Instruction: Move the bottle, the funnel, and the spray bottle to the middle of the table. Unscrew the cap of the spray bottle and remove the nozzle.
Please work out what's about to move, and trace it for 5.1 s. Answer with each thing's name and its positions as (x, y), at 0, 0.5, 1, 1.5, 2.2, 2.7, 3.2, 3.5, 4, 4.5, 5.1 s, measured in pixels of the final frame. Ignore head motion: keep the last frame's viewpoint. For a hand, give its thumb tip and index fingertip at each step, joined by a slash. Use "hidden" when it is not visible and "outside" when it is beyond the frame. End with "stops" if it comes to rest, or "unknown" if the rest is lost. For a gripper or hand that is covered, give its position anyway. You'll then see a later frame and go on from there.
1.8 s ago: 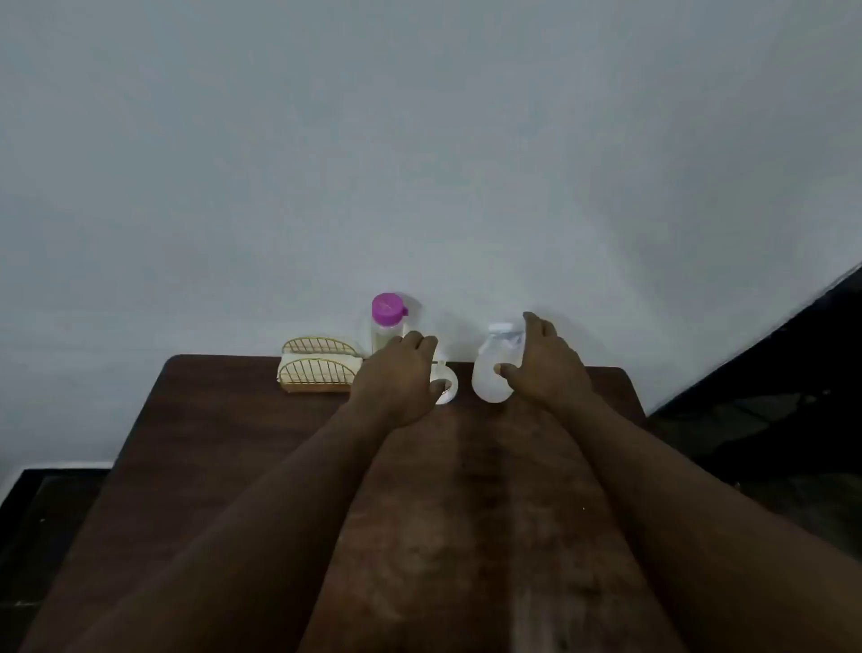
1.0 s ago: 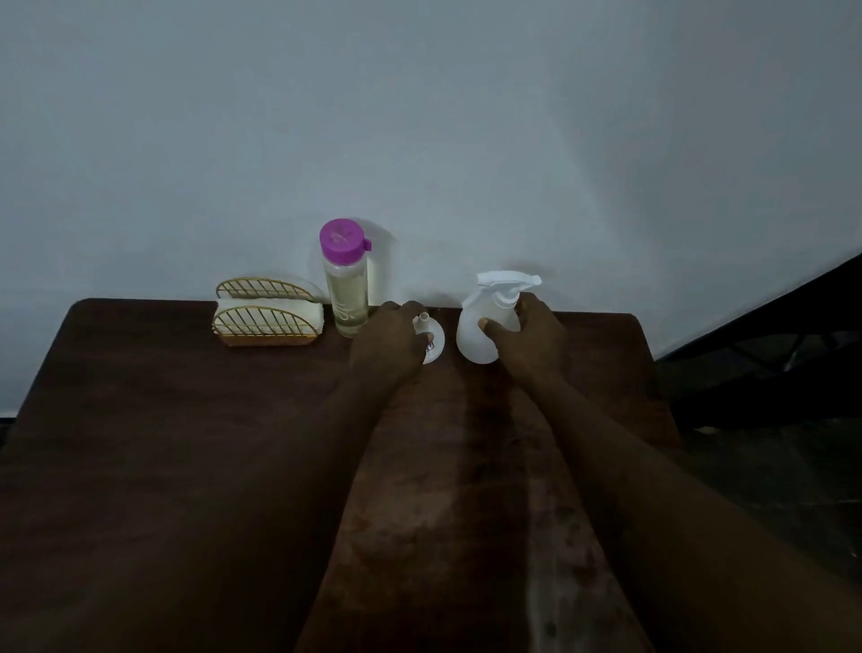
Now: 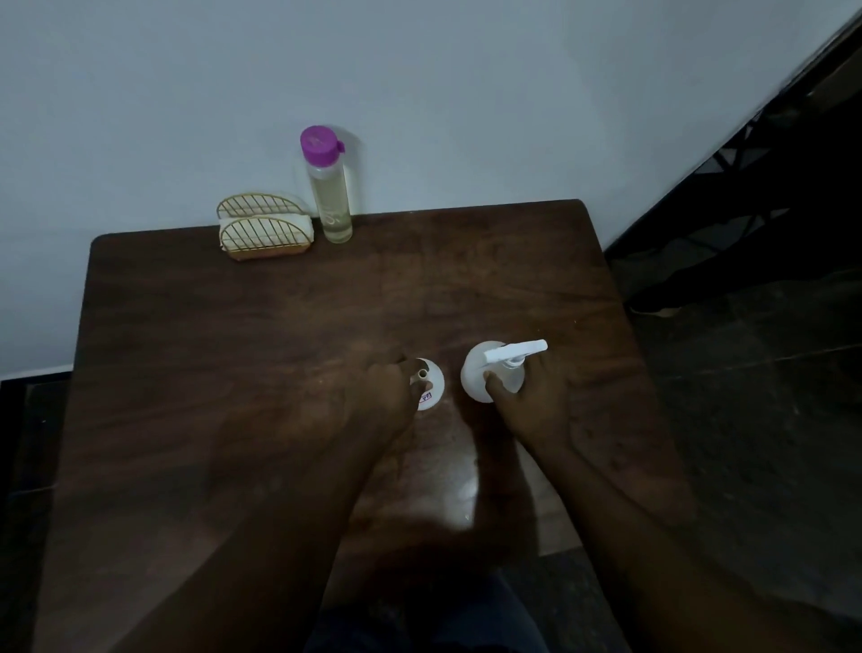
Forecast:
white spray bottle body: (488, 373) (483, 365) (478, 376) (482, 408) (482, 411) (482, 413) (474, 452) stops
white spray nozzle with tube: (515, 353) (511, 343) (510, 343) (510, 344) (508, 341) (507, 342) (499, 382) stops
clear water bottle: (331, 198) (331, 198) (329, 189) (340, 289) (348, 372) (348, 372) (352, 385) (359, 399) (356, 405) (354, 408) (354, 412)
purple bottle cap: (321, 144) (321, 144) (319, 142) (330, 257) (339, 347) (338, 343) (343, 354) (350, 368) (348, 402) (350, 388) (348, 383)
left hand: (427, 380)/(422, 367) (385, 295)/(344, 286) (349, 201)/(307, 186) (360, 310)/(334, 300) (363, 399)/(328, 370) (374, 410)/(342, 376) (372, 415)/(328, 375) (374, 430)/(341, 390) (374, 434)/(343, 395) stops
right hand: (489, 377)/(511, 358) (482, 371)/(509, 345) (471, 375)/(497, 346) (476, 384)/(502, 357) (475, 386)/(503, 366) (471, 391)/(514, 359) (484, 417)/(518, 403) (366, 450)/(391, 413) (315, 428)/(360, 383) (325, 406)/(355, 381) (330, 401)/(351, 378)

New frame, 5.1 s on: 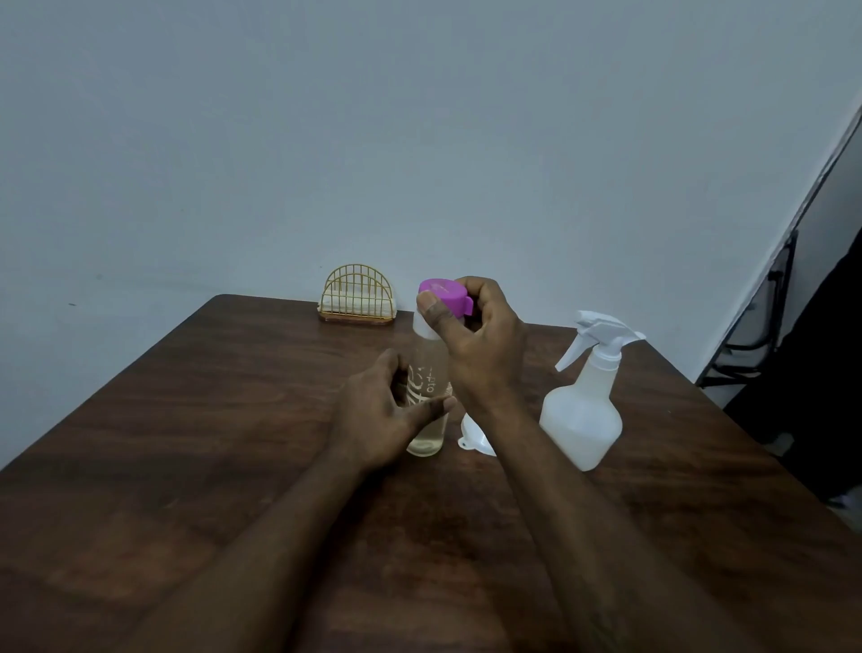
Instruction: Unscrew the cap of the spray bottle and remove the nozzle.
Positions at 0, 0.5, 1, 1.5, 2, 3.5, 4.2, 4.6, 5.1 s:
white spray bottle body: (582, 423) (582, 423) (582, 423) (582, 423) (582, 423) (579, 433) (575, 434) stops
white spray nozzle with tube: (605, 333) (605, 333) (605, 333) (605, 333) (605, 333) (598, 342) (591, 349) (599, 355) (590, 355)
left hand: (454, 395)/(418, 375) (453, 401)/(439, 365) (463, 407)/(443, 390) (470, 415)/(438, 365) (531, 432)/(517, 423) (600, 467)/(566, 367) (600, 474)/(558, 382) (598, 481)/(567, 408) (590, 478)/(564, 395)
right hand: (427, 293)/(447, 294) (414, 298)/(448, 291) (395, 293)/(424, 302) (451, 328)/(483, 302) (579, 373)/(628, 380) (591, 367)/(592, 368) (574, 373)/(600, 369) (588, 372)/(581, 366) (568, 369)/(590, 372)

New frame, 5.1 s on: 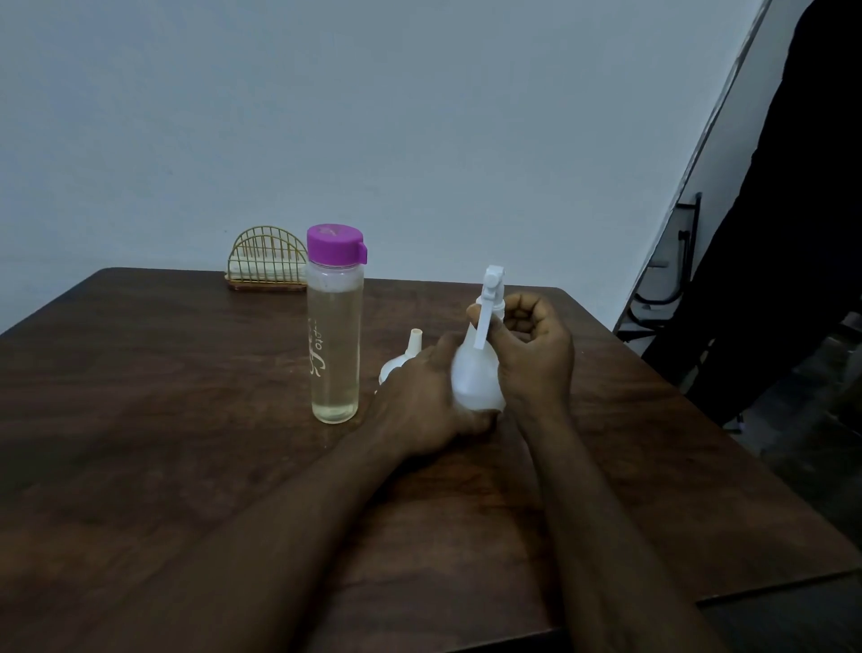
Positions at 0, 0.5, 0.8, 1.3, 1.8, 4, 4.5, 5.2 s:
white spray nozzle with tube: (492, 291) (484, 287) (483, 285) (484, 283) (482, 279) (637, 180) (497, 348) (508, 354)
left hand: (498, 412)/(473, 336) (496, 412)/(465, 347) (496, 414)/(470, 345) (498, 412)/(470, 351) (499, 416)/(468, 351) (495, 419)/(466, 356) (502, 416)/(473, 347) (427, 322)/(430, 307)
right hand: (470, 307)/(494, 309) (464, 317)/(488, 300) (485, 313)/(479, 304) (486, 310)/(503, 295) (484, 309)/(495, 294) (597, 206)/(590, 206) (495, 341)/(511, 347) (523, 334)/(531, 342)

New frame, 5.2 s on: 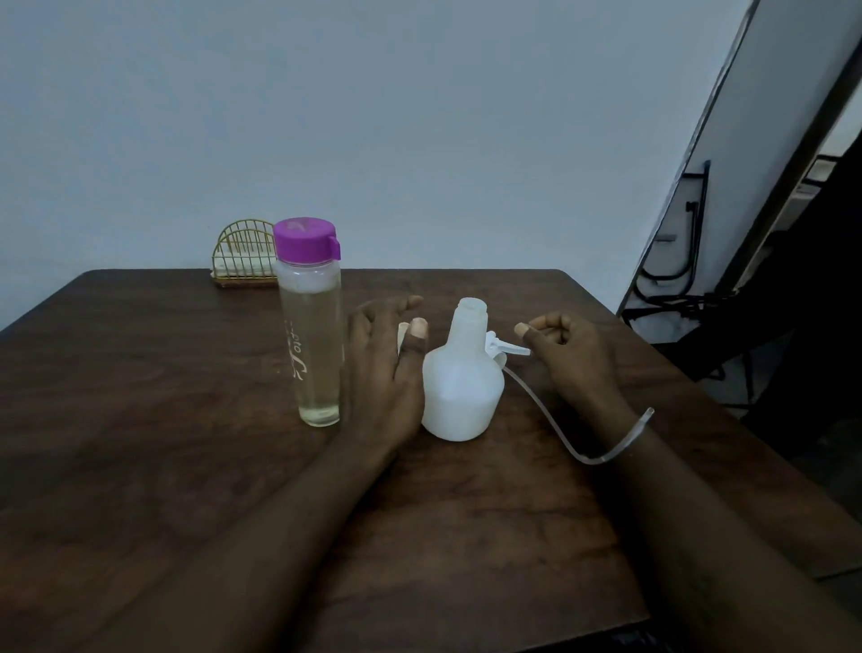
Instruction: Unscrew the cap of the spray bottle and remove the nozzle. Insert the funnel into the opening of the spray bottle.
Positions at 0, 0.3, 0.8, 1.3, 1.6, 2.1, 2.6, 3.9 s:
white plastic funnel: (401, 342) (404, 349) (426, 315) (453, 288) (462, 297) (466, 288) (563, 245) (489, 280)
left hand: (413, 318)/(418, 301) (409, 345)/(393, 292) (424, 308)/(424, 294) (424, 310)/(414, 295) (433, 319)/(429, 309) (440, 319)/(438, 310) (483, 345)/(460, 324) (484, 347)/(461, 317)
right hand: (519, 323)/(529, 332) (511, 322)/(515, 330) (512, 314)/(515, 322) (510, 303)/(501, 294) (495, 316)/(482, 303) (512, 309)/(499, 292) (588, 283)/(571, 269) (534, 293)/(515, 287)

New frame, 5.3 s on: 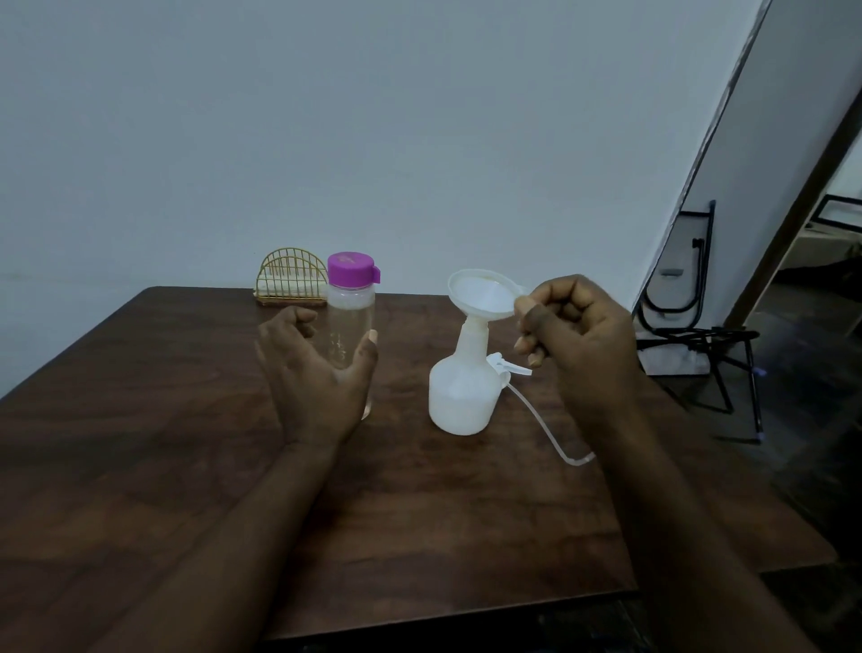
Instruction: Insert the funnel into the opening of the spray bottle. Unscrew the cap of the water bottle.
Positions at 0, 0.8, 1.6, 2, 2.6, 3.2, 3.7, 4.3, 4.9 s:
left hand: (368, 334)/(310, 319) (373, 351)/(340, 327) (371, 348)/(343, 323) (365, 346)/(338, 320) (367, 344)/(333, 323) (370, 346)/(329, 322) (372, 344)/(328, 318) stops
right hand: (523, 303)/(529, 310) (322, 280)/(374, 257) (330, 272)/(364, 250) (305, 264)/(359, 246) (297, 260)/(350, 238) (304, 268)/(341, 243) (300, 264)/(349, 242) (305, 254)/(362, 249) (303, 263)/(343, 243)

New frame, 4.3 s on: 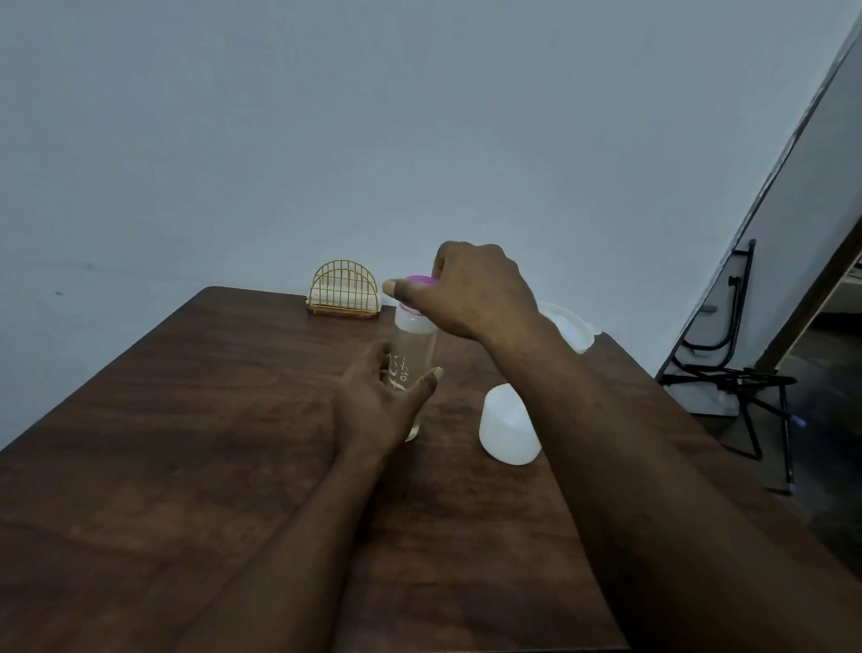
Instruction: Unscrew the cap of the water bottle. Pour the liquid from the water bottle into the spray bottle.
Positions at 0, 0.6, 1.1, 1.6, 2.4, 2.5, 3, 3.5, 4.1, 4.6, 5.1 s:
white spray bottle body: (512, 419) (512, 419) (512, 419) (512, 419) (512, 419) (512, 419) (512, 419) (512, 419) (512, 419) (573, 421) (573, 429)
clear water bottle: (408, 368) (409, 367) (410, 367) (411, 366) (403, 363) (403, 362) (376, 349) (382, 350) (418, 352) (435, 355) (441, 351)
purple bottle cap: (418, 289) (416, 289) (420, 297) (421, 296) (449, 315) (454, 333) (426, 413) (416, 423) (427, 426) stops
left hand: (437, 363)/(391, 338) (437, 363)/(390, 335) (437, 364)/(391, 333) (438, 365)/(392, 334) (431, 364)/(384, 334) (432, 363)/(385, 335) (405, 352)/(370, 337) (411, 353)/(370, 331) (446, 370)/(400, 333) (456, 381)/(413, 337) (460, 375)/(420, 331)
right hand: (389, 279)/(437, 276) (386, 287)/(421, 269) (384, 290)/(421, 273) (394, 287)/(434, 279) (432, 320)/(458, 303) (439, 339)/(466, 328) (412, 424)/(430, 412) (432, 418)/(444, 410) (527, 396)/(563, 394) (526, 372)/(546, 371) (498, 383)/(527, 377)

